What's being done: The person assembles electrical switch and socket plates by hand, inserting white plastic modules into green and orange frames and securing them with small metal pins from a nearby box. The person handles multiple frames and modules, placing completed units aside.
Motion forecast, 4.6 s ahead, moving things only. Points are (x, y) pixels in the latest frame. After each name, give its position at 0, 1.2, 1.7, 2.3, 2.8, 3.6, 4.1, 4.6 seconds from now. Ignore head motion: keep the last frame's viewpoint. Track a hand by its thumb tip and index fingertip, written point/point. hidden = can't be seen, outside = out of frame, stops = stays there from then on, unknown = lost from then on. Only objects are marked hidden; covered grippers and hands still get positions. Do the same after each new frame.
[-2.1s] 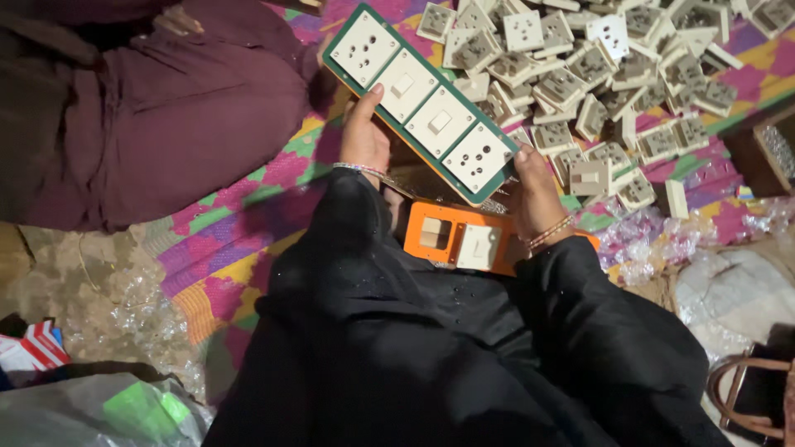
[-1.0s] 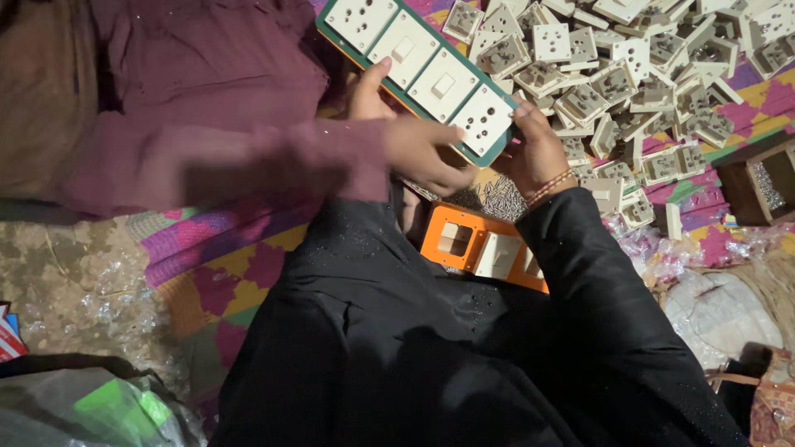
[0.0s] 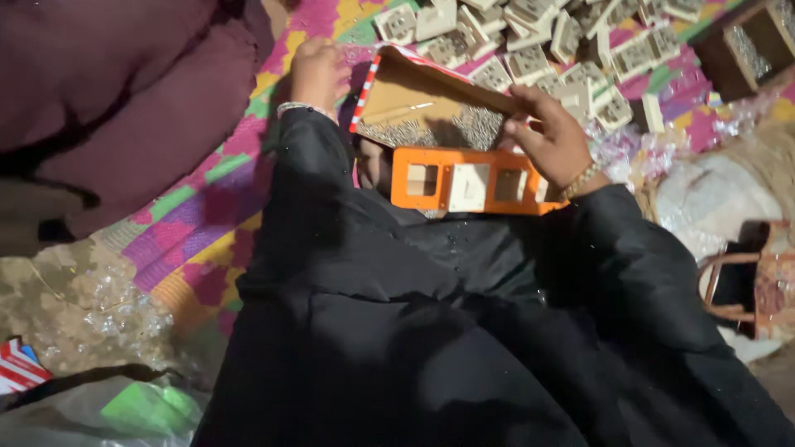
orange switchboard frame: (492, 186) (489, 192) (490, 179) (494, 175) (494, 178) (491, 179) (525, 152) (521, 162)
left hand: (336, 50)/(330, 39) (409, 178)/(408, 139) (431, 199)/(433, 132) (430, 187)/(440, 128) (439, 205)/(450, 130) (435, 211)/(457, 132) (427, 180)/(444, 95) (427, 178)/(444, 119)
right hand: (505, 127)/(512, 86) (498, 225)/(497, 154) (494, 205)/(486, 142) (503, 199)/(491, 142) (500, 201)/(489, 145) (494, 204)/(490, 136) (523, 178)/(527, 121) (515, 190)/(508, 127)

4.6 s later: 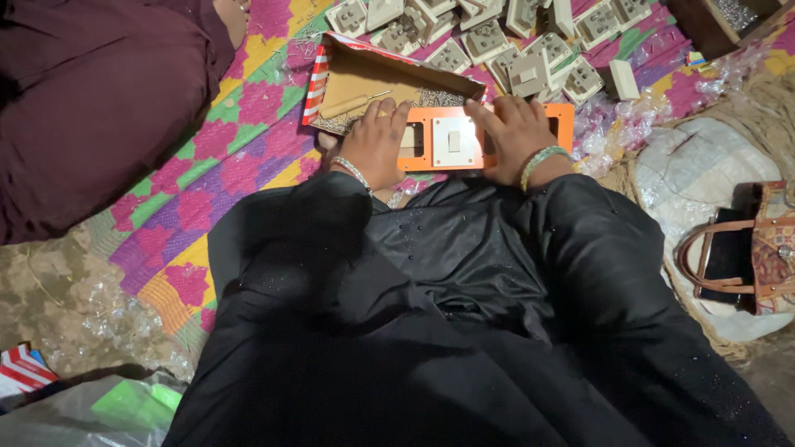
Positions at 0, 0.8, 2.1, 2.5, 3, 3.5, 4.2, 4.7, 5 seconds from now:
orange switchboard frame: (478, 139) (477, 141) (504, 122) (500, 126) (483, 137) (477, 140) (477, 140) (478, 139) (512, 111)
left hand: (394, 165)/(403, 104) (437, 173)/(436, 114) (389, 123)/(384, 114) (351, 106)/(343, 101) (420, 114)/(421, 108) (433, 120)/(434, 115) (435, 141)/(435, 115) (439, 134)/(431, 106) (389, 97)/(381, 99)
right hand: (484, 169)/(469, 105) (469, 173)/(464, 97) (486, 146)/(503, 89) (486, 154)/(499, 99) (474, 167)/(473, 112) (474, 171)/(469, 117) (472, 171)/(464, 116) (471, 169)/(465, 110) (491, 140)/(511, 81)

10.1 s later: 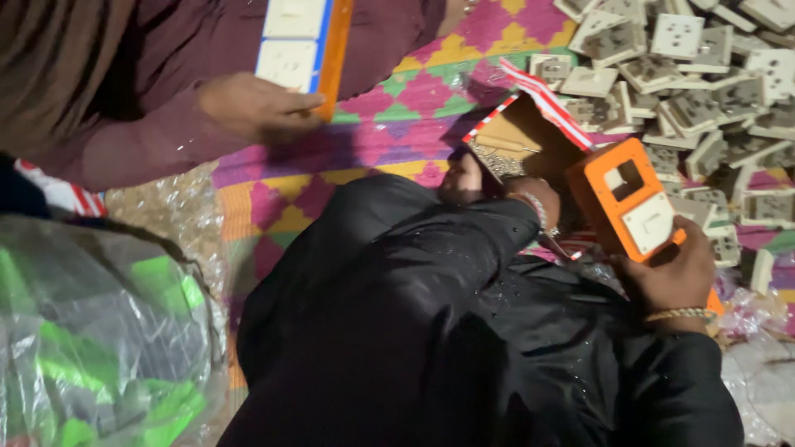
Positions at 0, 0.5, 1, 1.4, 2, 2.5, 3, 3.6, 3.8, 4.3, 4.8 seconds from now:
orange switchboard frame: (660, 248) (659, 250) (653, 255) (655, 255) (648, 256) (660, 259) (660, 261) (671, 257) (665, 256) (661, 259) (642, 256)
left hand: (548, 209)/(541, 208) (533, 207)/(528, 206) (517, 202)/(512, 202) (556, 190)/(554, 183) (616, 239)/(616, 234) (609, 255)/(630, 235) (616, 245)/(637, 233) (525, 236)/(521, 225) (531, 232)/(521, 232) (533, 236)/(528, 235) (635, 259)/(635, 252)
right hand: (617, 254)/(675, 228) (611, 259)/(677, 223) (616, 264)/(670, 231) (619, 260)/(676, 232) (609, 269)/(670, 230) (622, 268)/(686, 236) (622, 269)/(687, 239) (631, 262)/(706, 238) (625, 260)/(702, 235) (619, 265)/(698, 237) (605, 274)/(667, 230)

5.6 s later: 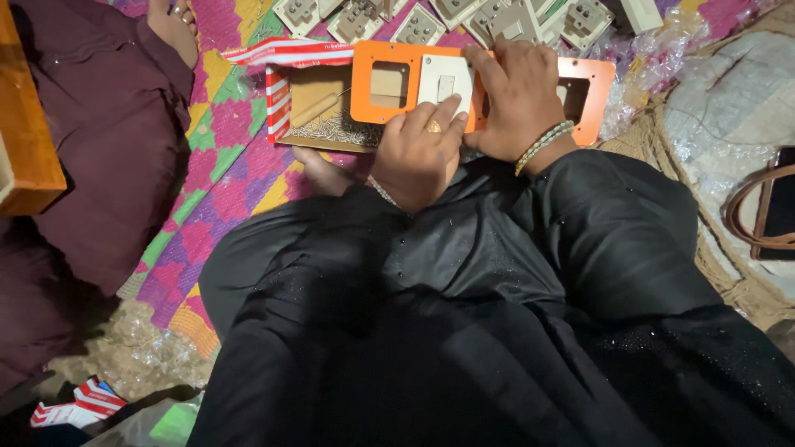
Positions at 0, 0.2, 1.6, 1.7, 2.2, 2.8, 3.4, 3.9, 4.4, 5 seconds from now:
orange switchboard frame: (478, 92) (484, 84) (460, 100) (455, 108) (455, 116) (452, 118) (452, 119) (446, 121) (435, 114) (430, 127)
white square switch module: hidden hidden hidden hidden hidden hidden hidden outside (371, 65) (363, 91)
left hand: (456, 143)/(464, 109) (458, 157)/(453, 144) (421, 93)/(421, 89) (428, 93)/(429, 83) (435, 109)/(431, 89) (377, 58)/(367, 34) outside outside (329, 78)/(341, 80) (327, 102)/(339, 102)
right hand: (466, 130)/(471, 52) (464, 116)/(481, 37) (456, 141)/(452, 50) (452, 146)/(442, 58) (451, 158)/(436, 67) (448, 159)/(437, 75) (449, 145)/(430, 73) (450, 154)/(423, 76) (430, 156)/(415, 80) (436, 150)/(442, 54)

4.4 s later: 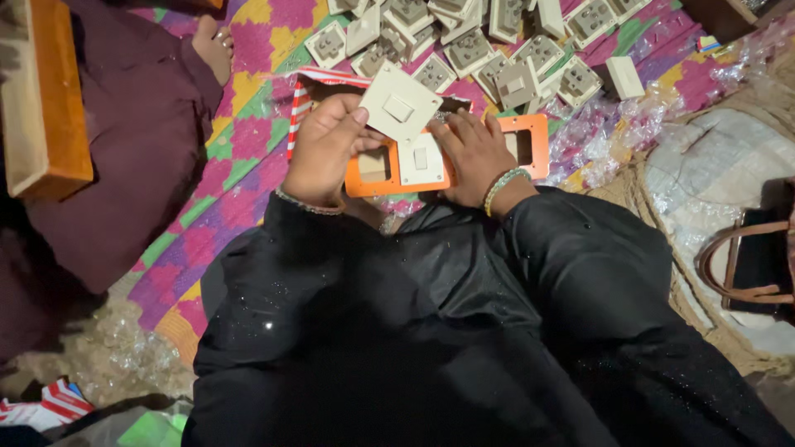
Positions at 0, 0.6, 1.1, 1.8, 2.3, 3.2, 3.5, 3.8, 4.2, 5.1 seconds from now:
orange switchboard frame: (447, 154) (443, 164) (449, 165) (449, 165) (449, 165) (440, 163) (438, 164) (434, 169) (438, 167) (506, 116)
white square switch module: (399, 106) (387, 127) (433, 138) (479, 195) (482, 173) (472, 160) (469, 162) (464, 168) (462, 165) (524, 129)
left hand: (361, 112)/(370, 115) (354, 133)/(364, 134) (398, 151)/(412, 150) (461, 192)/(462, 183) (475, 194)/(462, 136) (466, 199)/(458, 133) (472, 194)/(454, 133) (448, 210)/(436, 130) (409, 202)/(419, 129) (421, 174)/(411, 166)
right hand: (440, 191)/(433, 123) (447, 185)/(460, 104) (473, 138)/(458, 130) (473, 161)/(466, 162) (480, 142)/(475, 137) (520, 149)/(528, 119) (515, 154)/(523, 123) (496, 164)/(520, 103) (466, 215)/(449, 135) (514, 160)/(529, 87)

